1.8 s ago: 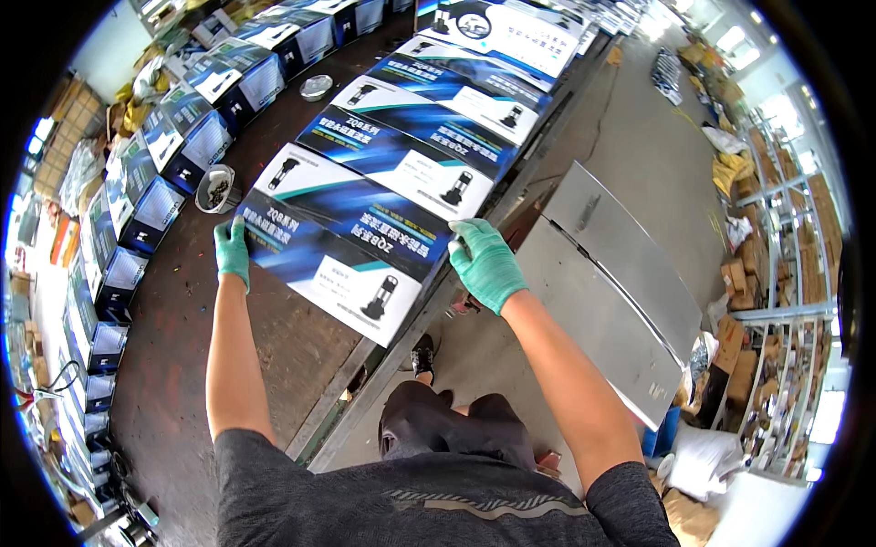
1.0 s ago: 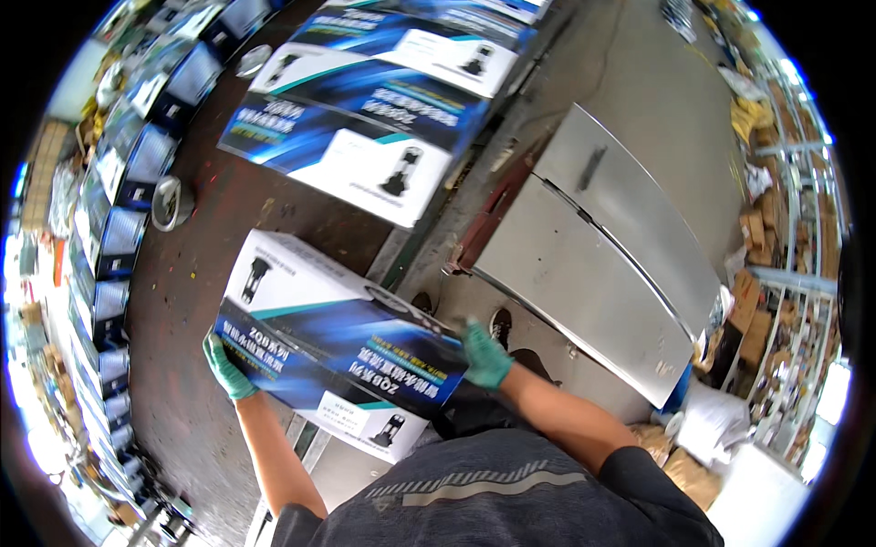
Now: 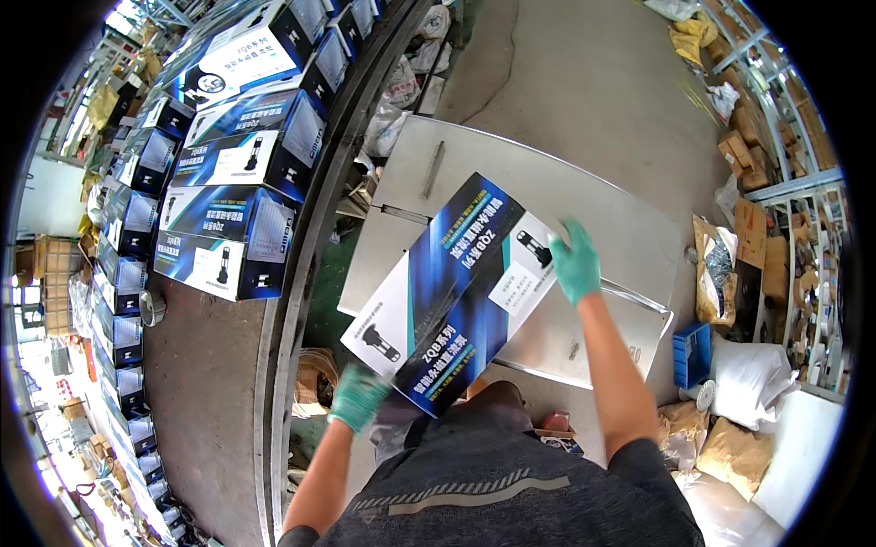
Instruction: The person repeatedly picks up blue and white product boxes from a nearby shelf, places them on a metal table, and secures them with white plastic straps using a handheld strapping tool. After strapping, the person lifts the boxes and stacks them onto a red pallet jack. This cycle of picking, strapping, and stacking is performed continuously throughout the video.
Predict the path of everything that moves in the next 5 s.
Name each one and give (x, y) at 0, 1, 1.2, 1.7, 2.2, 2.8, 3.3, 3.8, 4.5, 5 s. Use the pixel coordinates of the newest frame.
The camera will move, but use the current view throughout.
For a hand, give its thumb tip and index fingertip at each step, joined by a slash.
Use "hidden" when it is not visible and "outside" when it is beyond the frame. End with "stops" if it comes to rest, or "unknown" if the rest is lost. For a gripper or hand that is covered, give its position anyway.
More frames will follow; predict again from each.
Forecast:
blue and white product box: (454, 294) (463, 280) (449, 275) (440, 272) (458, 276) (458, 276) (450, 276) stops
white plastic strap: (630, 295) (630, 295) (630, 295) (598, 282) (659, 291) (421, 178) (395, 120) (408, 168) (456, 189) (466, 210)
left hand: (388, 373)/(373, 358) (388, 354)/(377, 301) (382, 347)/(371, 290) (388, 333)/(371, 271) (529, 327)/(560, 324) (271, 127)/(287, 107) (294, 106)/(311, 103) (363, 183)/(379, 184) (412, 202)/(421, 191) (385, 270)/(388, 253)
right hand: (551, 235)/(564, 217) (533, 232)/(530, 228) (532, 253)/(537, 245) (612, 299)/(613, 285) (637, 220)/(626, 203) (568, 209)/(586, 187) (516, 219)/(555, 213) (525, 224)/(561, 218) (529, 226)/(563, 220) (522, 224)/(556, 216)

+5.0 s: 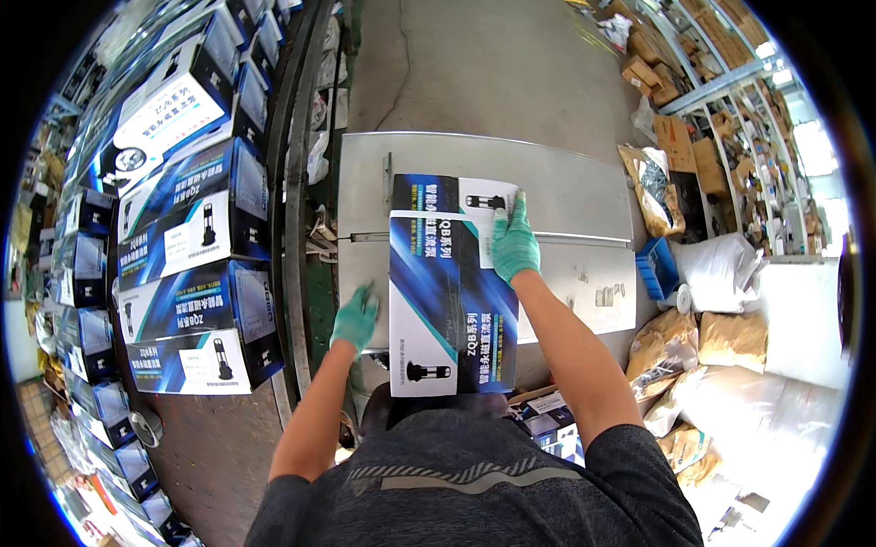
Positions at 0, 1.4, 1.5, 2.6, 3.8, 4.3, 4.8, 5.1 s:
blue and white product box: (453, 284) (425, 183) (423, 182) (399, 183) (454, 184) (446, 180) stops
white plastic strap: (438, 215) (438, 215) (444, 111) stops
white plastic strap: hidden (573, 238) (573, 238) (566, 236) (340, 209) (349, 190) (387, 207) (403, 211)
left hand: (374, 298)/(370, 281) (355, 247)/(367, 251) (360, 248)/(364, 252) (360, 257)/(337, 243) (177, 226)/(167, 210) (290, 222)/(309, 215) (320, 228)/(332, 222) (335, 224)/(337, 216)
right hand: (498, 212)/(523, 194) (465, 258)/(466, 244) (463, 256)/(464, 243) (644, 237)/(640, 234) (492, 200)/(515, 187) (500, 202)/(525, 189) stops

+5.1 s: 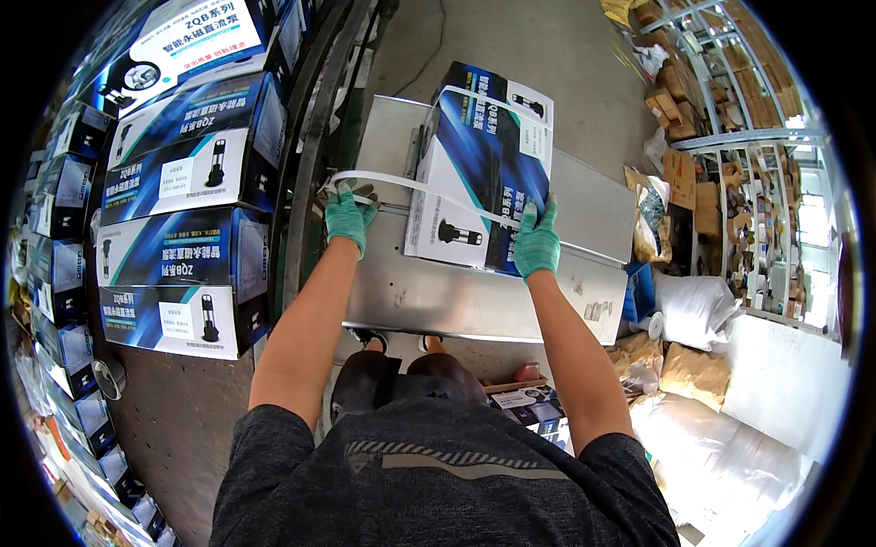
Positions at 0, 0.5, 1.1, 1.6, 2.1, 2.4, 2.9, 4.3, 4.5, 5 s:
blue and white product box: (482, 171) (486, 171) (480, 166) (472, 173) (493, 238) (464, 278) (453, 296) (450, 527) (485, 545) (522, 539)
white plastic strap: (495, 103) (495, 103) (498, 104) (483, 99) (523, 232) (476, 288) (456, 286) (444, 544) outside (515, 541)
white plastic strap: (424, 189) (468, 212) (479, 221) (468, 226) (445, 232) (443, 224) hidden (469, 509) (512, 534) (553, 543)
left hand: (346, 187)/(349, 179) (410, 202)/(406, 180) (428, 200)/(406, 171) (408, 199)/(396, 173) (410, 141)/(402, 126) (460, 144)/(455, 155) (424, 136)/(433, 168) (514, 500)/(497, 500) (545, 543)/(533, 535) (543, 546)/(556, 542)
right hand: (531, 206)/(552, 197) (526, 205)/(548, 198) (513, 167)/(541, 147) (519, 96)/(515, 94) (576, 290)/(574, 291) (508, 358)/(495, 348) (504, 366)/(480, 351) outside/(426, 539) outside/(455, 543) outside/(485, 544)

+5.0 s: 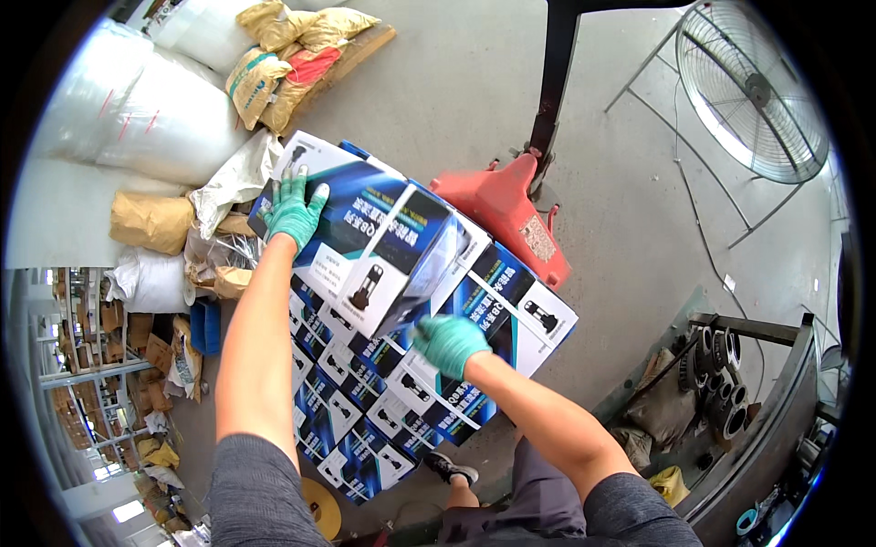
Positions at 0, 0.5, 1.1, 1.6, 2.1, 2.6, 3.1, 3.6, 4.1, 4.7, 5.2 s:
blue and white product box: (359, 235) (359, 222) (352, 207) (343, 208) (347, 202) (343, 205) (346, 201) (343, 202) (340, 193) (340, 193) hidden
white plastic strap: (376, 239) (380, 229) (361, 216) (345, 204) (351, 196) (349, 197) (347, 195) (345, 199) (353, 205) hidden hidden
white plastic strap: (290, 185) (286, 185) (289, 165) (277, 168) (281, 159) (277, 162) (278, 159) (273, 164) (268, 172) hidden hidden
left hand: (312, 191)/(290, 171) (403, 334)/(372, 272) (319, 276)/(275, 246) (318, 257)/(280, 234) (320, 245)/(287, 216) (319, 245)/(290, 229) (314, 248)/(286, 227) (316, 252)/(288, 234) (365, 363)/(348, 341) outside outside
right hand: (415, 340)/(420, 330) (451, 272)/(463, 217) (440, 259)/(436, 215) (429, 242)/(436, 211) (432, 242)/(438, 207) (435, 233)/(443, 202) (434, 234)/(440, 205) (436, 232)/(442, 202) (501, 282)/(501, 252) (524, 411)/(529, 410) (294, 492)/(296, 486)

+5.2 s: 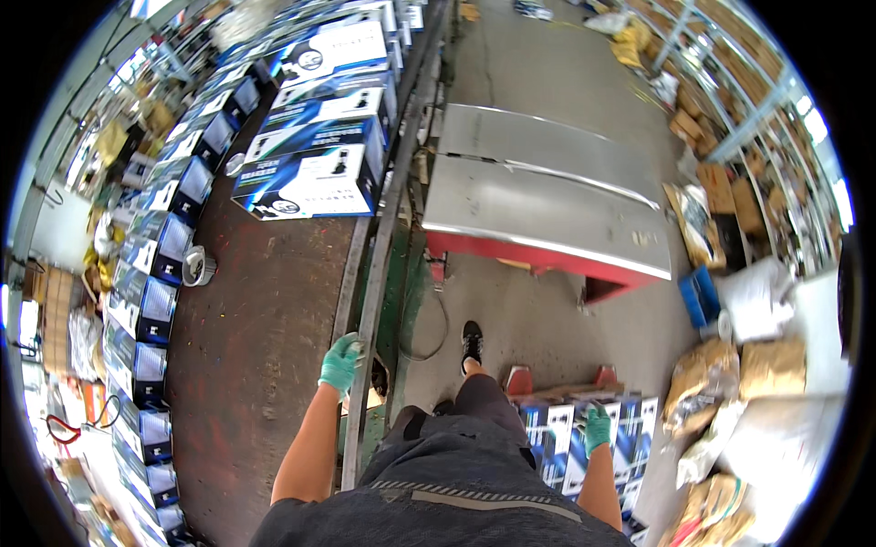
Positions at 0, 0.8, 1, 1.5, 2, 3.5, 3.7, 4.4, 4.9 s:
blue and white product box: (308, 182) (306, 184) (313, 184) (329, 219) (362, 248) (523, 190) (523, 191) (508, 172) (520, 163)
white plastic strap: (582, 179) (582, 179) (582, 179) (582, 179) (582, 179) (582, 179) (582, 179) (597, 185) (517, 61)
left hand: (357, 345)/(356, 335) (233, 208)/(215, 210) (244, 201)/(235, 214) (273, 296)/(280, 303) (260, 230)/(279, 221) (492, 207)/(470, 188) (487, 208)/(465, 192) (481, 181)/(481, 155) (511, 115)/(518, 112)
right hand: (589, 405)/(588, 399) (361, 141)/(361, 126) (361, 136)/(361, 122) (333, 152)/(340, 140) (436, 216)/(428, 228) (561, 176)/(549, 188) (556, 177)/(542, 184) (613, 196)/(608, 187) (581, 23)/(573, 15)

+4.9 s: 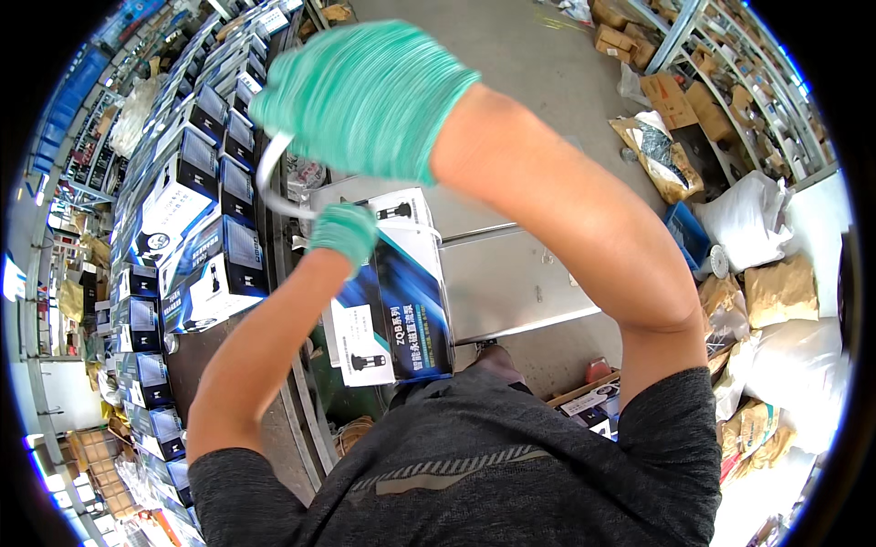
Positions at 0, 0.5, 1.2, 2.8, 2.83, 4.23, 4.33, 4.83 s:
blue and white product box: (387, 290) (390, 290) (384, 287) (384, 288) (386, 288) (370, 236) (369, 226) (366, 225)
white plastic strap: (294, 209) (285, 265) (300, 229) (385, 239) (385, 239) (346, 178) (347, 170) (349, 165)
left hand: (354, 229)/(362, 216) (196, 298)/(193, 288) (296, 270)/(302, 263) (357, 294)/(358, 280) (358, 300)/(359, 287) (333, 307)/(353, 310) (328, 298)/(344, 298) (311, 276)/(332, 286)
right hand: (317, 112)/(299, 101) (415, 222)/(444, 203) (421, 216)/(450, 196) (422, 218)/(450, 197) (423, 219)/(451, 198) (430, 303)/(434, 275) (421, 297)/(428, 266) (510, 239)/(511, 233)

